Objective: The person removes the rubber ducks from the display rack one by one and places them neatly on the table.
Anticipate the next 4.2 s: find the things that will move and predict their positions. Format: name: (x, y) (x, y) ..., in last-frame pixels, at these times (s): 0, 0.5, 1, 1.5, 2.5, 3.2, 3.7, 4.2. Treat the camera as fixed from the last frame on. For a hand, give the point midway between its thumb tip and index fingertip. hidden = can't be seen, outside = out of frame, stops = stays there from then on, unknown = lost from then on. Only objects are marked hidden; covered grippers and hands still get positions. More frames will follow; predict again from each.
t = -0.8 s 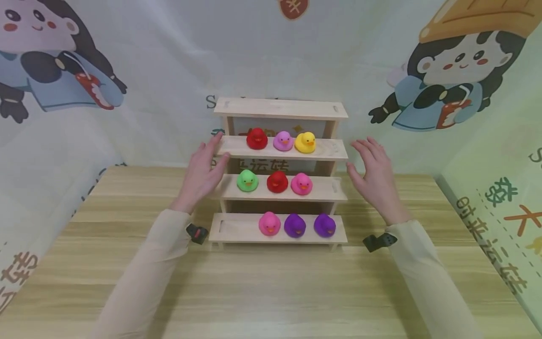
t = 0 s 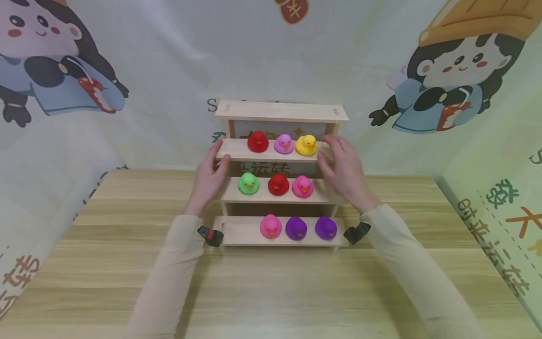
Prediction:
yellow rubber duck: (307, 145) (306, 145) (308, 145) (322, 145) (364, 149) (365, 170) (363, 187) (362, 200)
right hand: (309, 148) (300, 141) (300, 142) (314, 142) (353, 146) (356, 168) (354, 184) (352, 196)

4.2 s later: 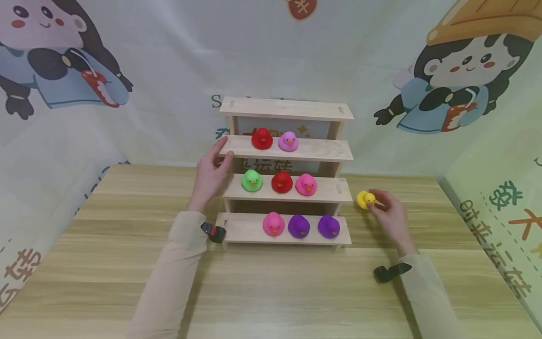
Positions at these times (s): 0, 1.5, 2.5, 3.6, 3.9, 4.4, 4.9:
right hand: (355, 195) (355, 189) (341, 168) (310, 155) (304, 152) (294, 142) (283, 137)

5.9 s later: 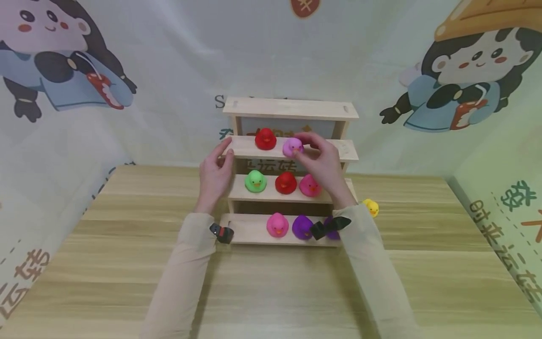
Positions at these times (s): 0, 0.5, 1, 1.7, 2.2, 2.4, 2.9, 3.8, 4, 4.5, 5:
light purple rubber duck: (292, 148) (302, 153) (316, 155) (339, 159) (356, 160) (364, 161) (371, 168) (382, 191) (385, 194) (391, 203) (389, 210)
right hand: (284, 145) (295, 151) (310, 153) (329, 156) (346, 157) (354, 158) (361, 165) (371, 188) (374, 192) (380, 198) (378, 204)

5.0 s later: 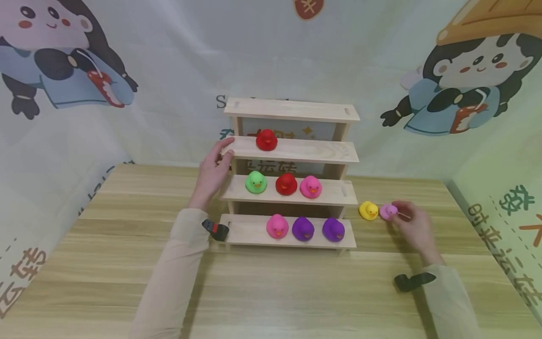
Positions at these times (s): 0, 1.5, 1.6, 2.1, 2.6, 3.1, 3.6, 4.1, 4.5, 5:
right hand: (378, 206) (370, 184) (366, 180) (349, 162) (323, 156) (302, 154) (289, 151) (277, 148) (267, 144) (262, 138)

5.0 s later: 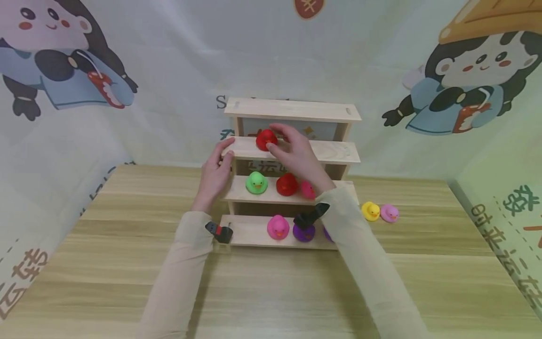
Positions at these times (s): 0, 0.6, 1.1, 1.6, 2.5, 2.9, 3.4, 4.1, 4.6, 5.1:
red rubber duck: (267, 140) (271, 146) (280, 151) (298, 157) (345, 165) (361, 168) (379, 178) (397, 194) (409, 202) (412, 204)
right hand: (263, 139) (265, 144) (274, 150) (292, 155) (337, 163) (352, 165) (369, 175) (386, 190) (398, 198) (401, 200)

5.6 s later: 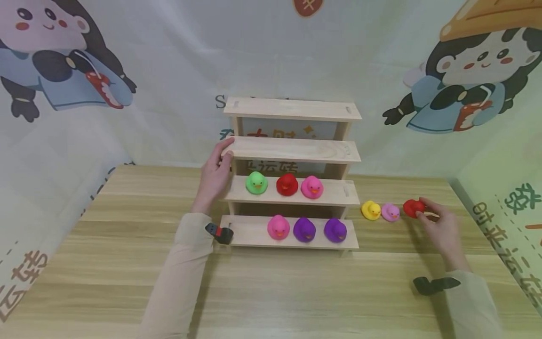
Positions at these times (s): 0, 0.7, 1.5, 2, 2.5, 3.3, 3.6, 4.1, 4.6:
left hand: (229, 146) (226, 147) (225, 169) (228, 179) stops
right hand: (402, 202) (400, 208) (393, 193) (378, 191) (355, 187) (329, 180) (319, 182) (305, 184) (304, 186)

